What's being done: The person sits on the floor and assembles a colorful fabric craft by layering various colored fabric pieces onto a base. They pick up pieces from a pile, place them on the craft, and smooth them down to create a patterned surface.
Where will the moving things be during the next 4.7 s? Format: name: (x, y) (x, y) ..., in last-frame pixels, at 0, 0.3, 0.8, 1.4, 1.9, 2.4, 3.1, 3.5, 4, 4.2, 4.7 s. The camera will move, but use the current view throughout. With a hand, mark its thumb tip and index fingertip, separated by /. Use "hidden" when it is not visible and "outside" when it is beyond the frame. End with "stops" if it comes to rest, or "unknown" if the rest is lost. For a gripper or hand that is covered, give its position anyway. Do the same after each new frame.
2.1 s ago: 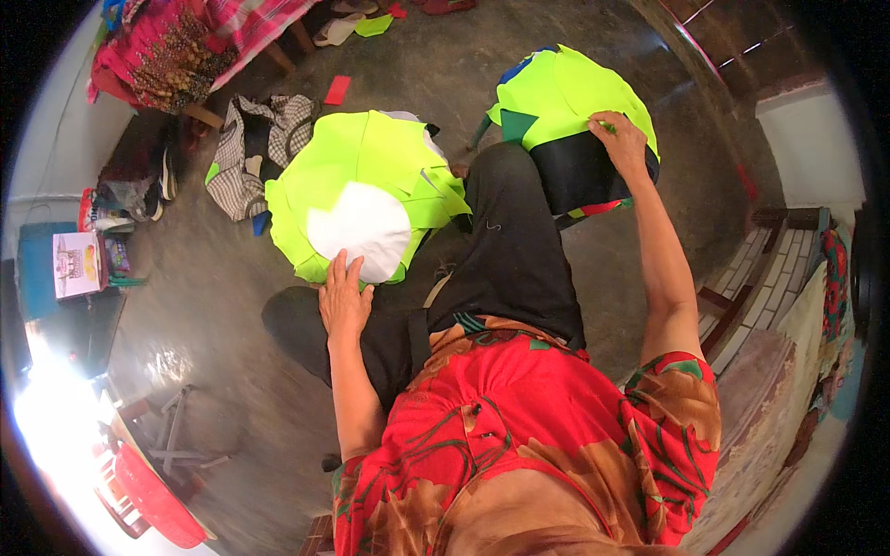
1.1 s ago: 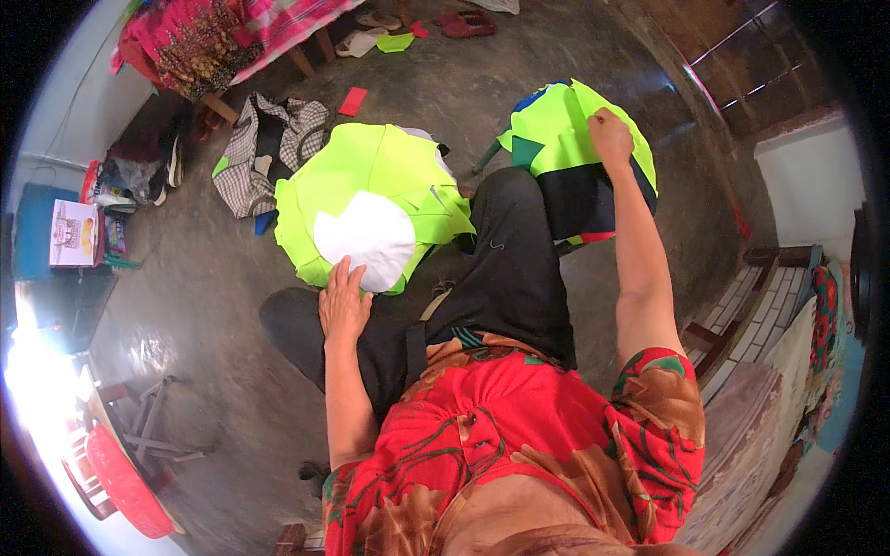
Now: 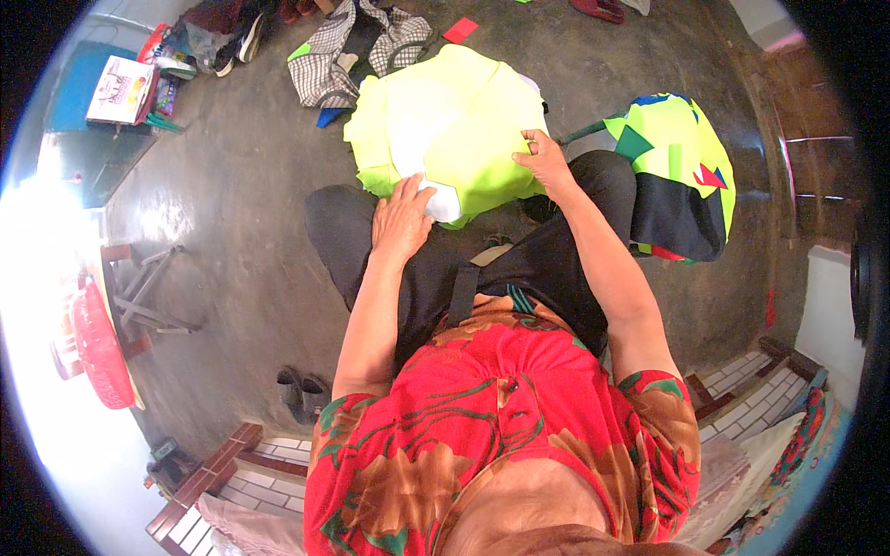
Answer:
neon yellow fabric piece: (481, 142) (482, 135) (483, 134) (495, 160) stops
black fabric piece: (676, 218) (676, 218) (676, 218) (676, 218) (676, 218) (669, 213) (718, 207) (717, 113) (456, 110) (450, 149) (448, 109)
left hand: (426, 220)/(430, 190) (426, 220)/(428, 191) (422, 221)/(426, 192) (420, 220)/(424, 190) (420, 221)/(423, 192) (420, 220)/(421, 192) (421, 221)/(421, 194) (428, 213)/(427, 189) (388, 161)/(420, 159) (387, 166)/(402, 156) (374, 119)/(366, 111)
right hand: (510, 150)/(514, 136) (527, 148)/(534, 125) (483, 187)/(477, 146) (491, 172)/(489, 133) (717, 203)/(729, 195) (710, 213)/(719, 216) (779, 180)/(771, 171) (770, 61)/(754, 45) (531, 24)/(480, 16) (516, 86)/(494, 79) (539, 61)/(534, 62)

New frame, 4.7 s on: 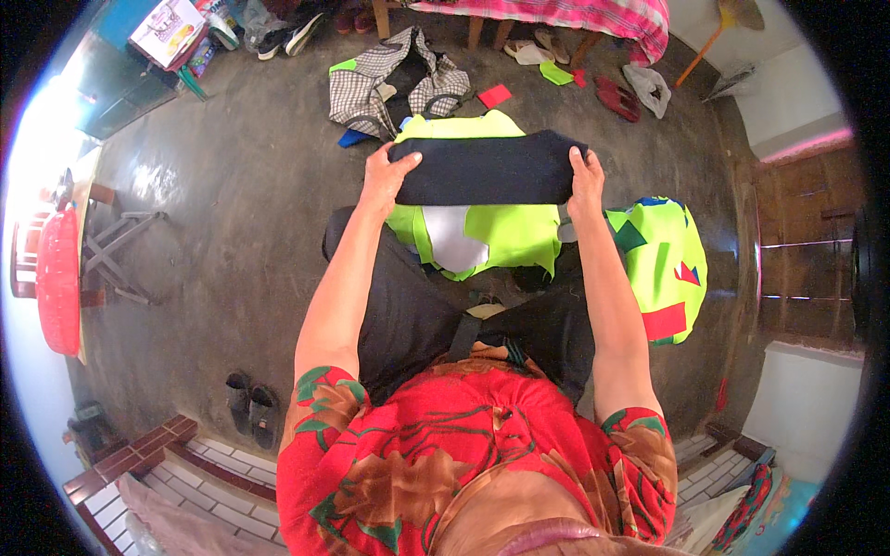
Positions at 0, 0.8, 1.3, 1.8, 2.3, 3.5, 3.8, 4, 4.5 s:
black fabric piece: (484, 170) (474, 146) stops
left hand: (417, 156)/(410, 146) (424, 183)/(425, 161) (437, 201)/(443, 170) (437, 221)/(446, 183) unknown
right hand: (571, 149)/(567, 148) (585, 230)/(586, 221) (579, 237)/(580, 231) (621, 292)/(640, 275) (616, 299)/(633, 266) (617, 294)/(631, 265) (619, 299)/(630, 267) (621, 298)/(629, 265) (622, 292)/(625, 267)

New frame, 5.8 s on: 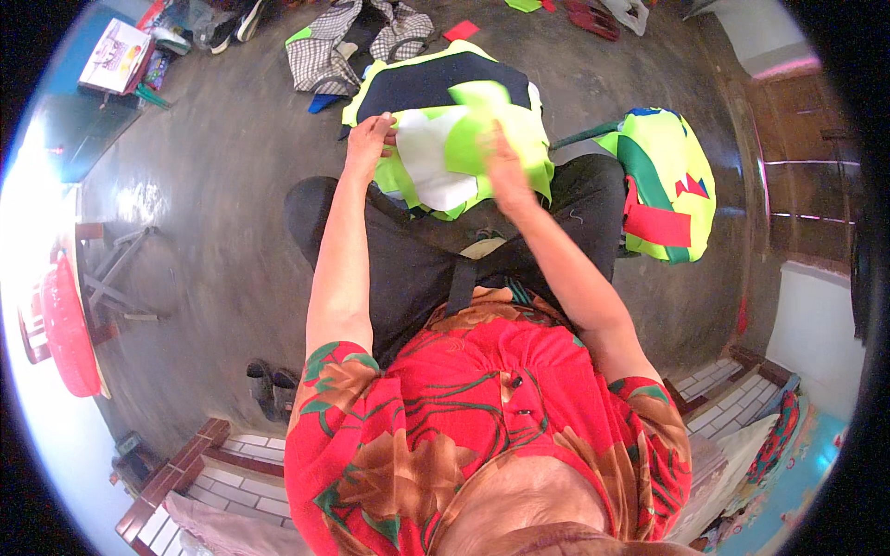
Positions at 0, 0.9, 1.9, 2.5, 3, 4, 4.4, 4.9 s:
long neon yellow fabric piece: (480, 128) (446, 137) (454, 129) stops
dark green fabric strip: (648, 183) (648, 183) (648, 183) (653, 169) (654, 161) (697, 175) (630, 92) (452, 175)
left hand: (387, 114)/(394, 122) (368, 135)/(356, 115) (409, 156)/(411, 122) (409, 156)/(410, 122) (412, 156)/(412, 121) (414, 155)/(415, 123) (400, 123)/(395, 113) (407, 132)/(398, 134)
right hand: (484, 140)/(484, 121) (555, 171)/(546, 160) (656, 183)/(663, 170) (634, 179)/(643, 168) (651, 165)/(654, 162) (709, 177)/(699, 159) (620, 125)/(615, 115) (526, 165)/(529, 146)

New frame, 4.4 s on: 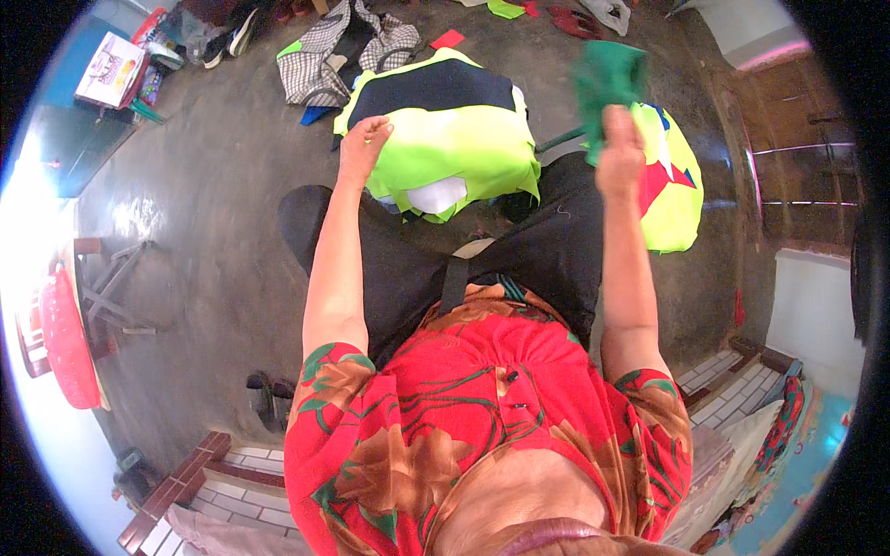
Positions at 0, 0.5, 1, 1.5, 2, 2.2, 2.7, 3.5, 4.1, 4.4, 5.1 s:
dark green fabric strip: (609, 86) (445, 178) (453, 175) (453, 167) (456, 166) (471, 164) stops
red rectangular fabric piece: (651, 185) (651, 185) (651, 185) (651, 185) (651, 185) (651, 185) (641, 187) (482, 220) (426, 163) (414, 148) (442, 123)
left hand: (392, 130)/(387, 120) (399, 138)/(391, 141) (407, 190)/(398, 170) (404, 174)/(396, 164) (403, 175)/(398, 150) (404, 173)/(399, 147) (405, 172)/(400, 148) (450, 205)/(460, 175) (397, 156)/(401, 142) (389, 140)/(393, 128) (411, 126)/(410, 120)
right hand: (604, 122)/(599, 113) (515, 167)/(518, 148) (503, 165)/(514, 142) (512, 157)/(523, 150) (520, 152)/(528, 129) (544, 150)/(553, 129) (634, 172)/(649, 174) (474, 201)/(455, 197) (476, 194)/(472, 182) (475, 194)/(469, 188) (467, 193)/(463, 193)

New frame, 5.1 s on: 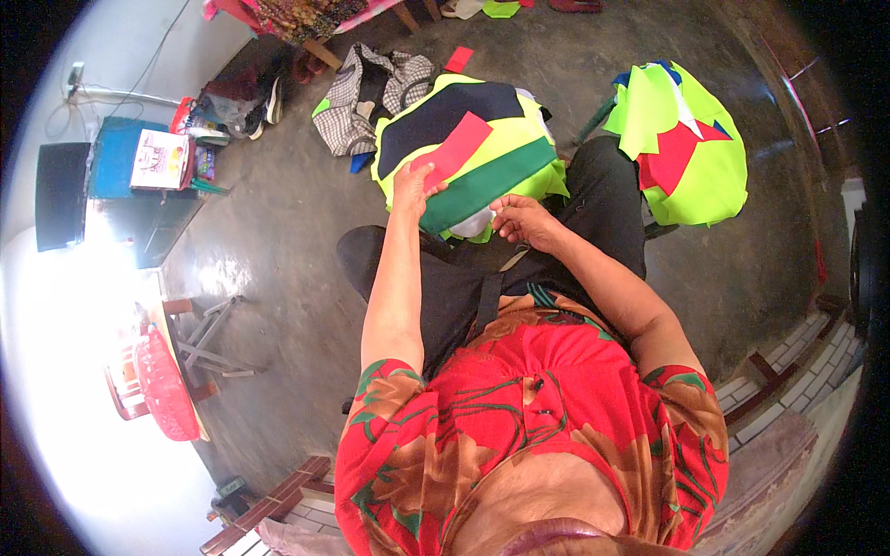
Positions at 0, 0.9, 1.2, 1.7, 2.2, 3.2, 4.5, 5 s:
angular neon yellow fabric piece: (644, 111) (644, 111) (644, 111) (644, 111) (644, 111) (647, 108) (501, 127) (497, 124)
left hand: (432, 159)/(431, 153) (429, 193)/(418, 170) (438, 196)/(432, 172) stops
right hand: (497, 209)/(494, 209) (491, 213)/(486, 213) (511, 202)/(504, 199) (673, 156)/(693, 157) (679, 148)/(692, 151) (648, 129)/(661, 131) (548, 128)/(554, 127) (499, 182)/(495, 149)

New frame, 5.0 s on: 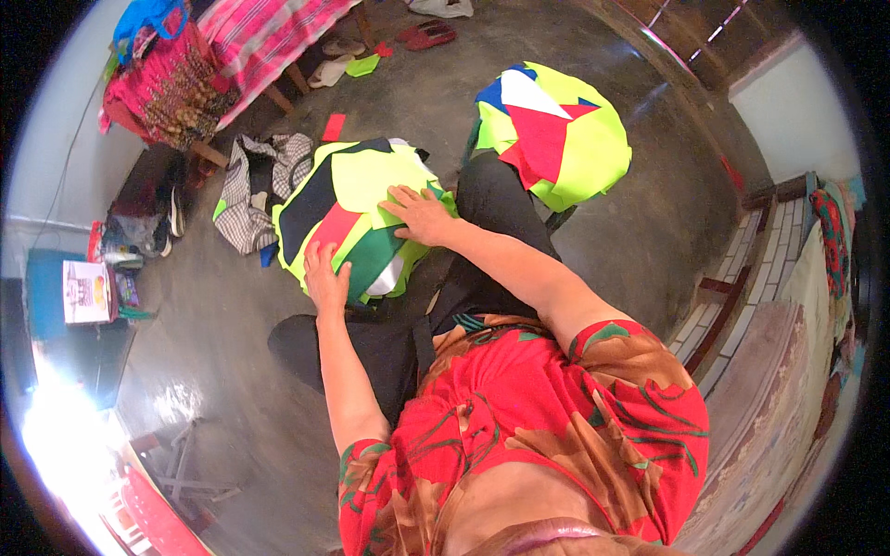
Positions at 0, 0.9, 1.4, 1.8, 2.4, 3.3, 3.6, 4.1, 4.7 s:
wide neon yellow fabric piece: (592, 156) (592, 156) (602, 143) (598, 146) (576, 155) (439, 264) (390, 250) (318, 246) (302, 197)
left hand: (346, 267)/(333, 247) (344, 268)/(331, 247) (344, 267)/(331, 247) (343, 267)/(331, 247) (339, 263)/(325, 243) (411, 279)/(411, 259) (354, 254)/(355, 234) (306, 246)/(305, 239) (293, 187)/(286, 171)
right hand: (396, 233)/(383, 204) (553, 153)/(575, 142) (560, 154)/(574, 153) (567, 151)/(576, 151) (606, 148)/(592, 133) (446, 227)/(424, 236) (452, 204)/(422, 216) (447, 207)/(419, 228) (437, 222)/(419, 234)

